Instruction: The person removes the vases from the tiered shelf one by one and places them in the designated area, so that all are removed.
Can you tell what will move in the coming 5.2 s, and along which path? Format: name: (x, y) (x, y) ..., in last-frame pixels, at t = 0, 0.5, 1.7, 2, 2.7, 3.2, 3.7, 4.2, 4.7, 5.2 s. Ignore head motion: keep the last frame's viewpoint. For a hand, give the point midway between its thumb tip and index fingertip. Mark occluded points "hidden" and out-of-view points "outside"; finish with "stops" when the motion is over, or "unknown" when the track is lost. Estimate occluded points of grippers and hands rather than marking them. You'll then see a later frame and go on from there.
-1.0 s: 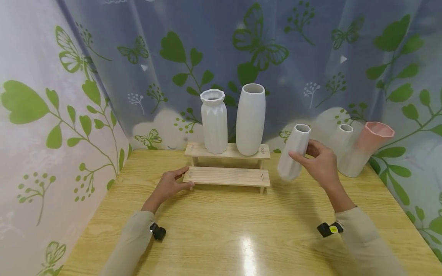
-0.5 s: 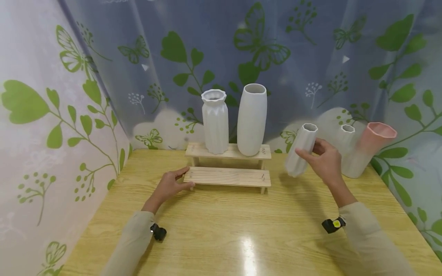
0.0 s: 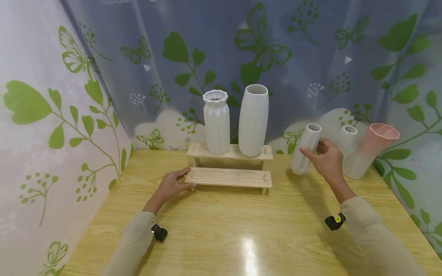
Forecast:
right hand: (302, 143) (304, 142) (309, 144) (312, 144) (314, 144) (306, 135) (291, 127) (272, 122) (259, 120) (255, 118)

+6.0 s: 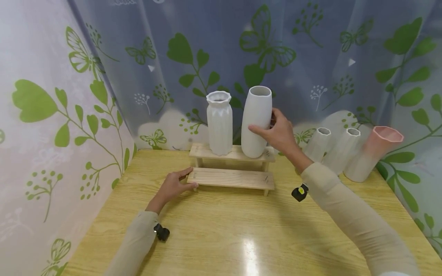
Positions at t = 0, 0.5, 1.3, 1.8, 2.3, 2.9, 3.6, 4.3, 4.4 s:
tall smooth white oval vase: (257, 123) (259, 123) (278, 128) (296, 134) (307, 144) (319, 155) (343, 162) (361, 165) (363, 166)
right hand: (256, 118) (258, 119) (276, 126) (294, 132) (304, 141) (316, 152) (337, 158) (357, 161) (359, 161)

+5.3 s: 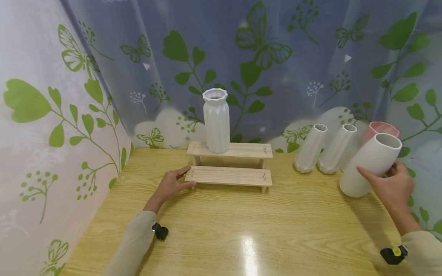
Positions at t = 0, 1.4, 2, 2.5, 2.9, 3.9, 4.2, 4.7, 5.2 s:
right hand: (365, 161) (377, 161) (376, 162) (354, 160) (331, 156) (287, 145) (276, 142) (255, 137) (238, 128)

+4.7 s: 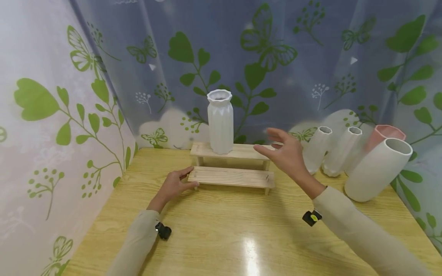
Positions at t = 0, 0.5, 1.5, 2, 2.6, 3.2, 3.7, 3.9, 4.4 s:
white ribbed vase with scalloped rim: (220, 122) (220, 122) (221, 122) (221, 122) (220, 122) (224, 122) (234, 122) (239, 122) (249, 125)
right hand: (259, 138) (242, 129) (225, 120) (221, 120) (221, 120) (224, 121) (235, 120) (239, 121) (248, 123)

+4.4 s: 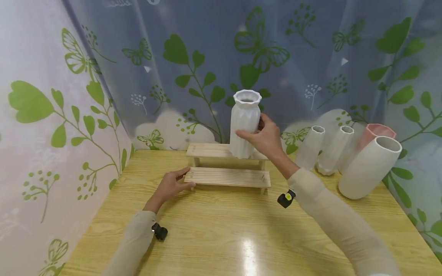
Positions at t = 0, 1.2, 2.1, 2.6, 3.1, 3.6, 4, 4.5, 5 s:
white ribbed vase with scalloped rim: (244, 125) (278, 135) (302, 151) (312, 159) (317, 163) (322, 165) (324, 166) stops
right hand: (243, 124) (275, 135) (298, 150) (307, 157) (312, 162) (316, 164) (318, 163) stops

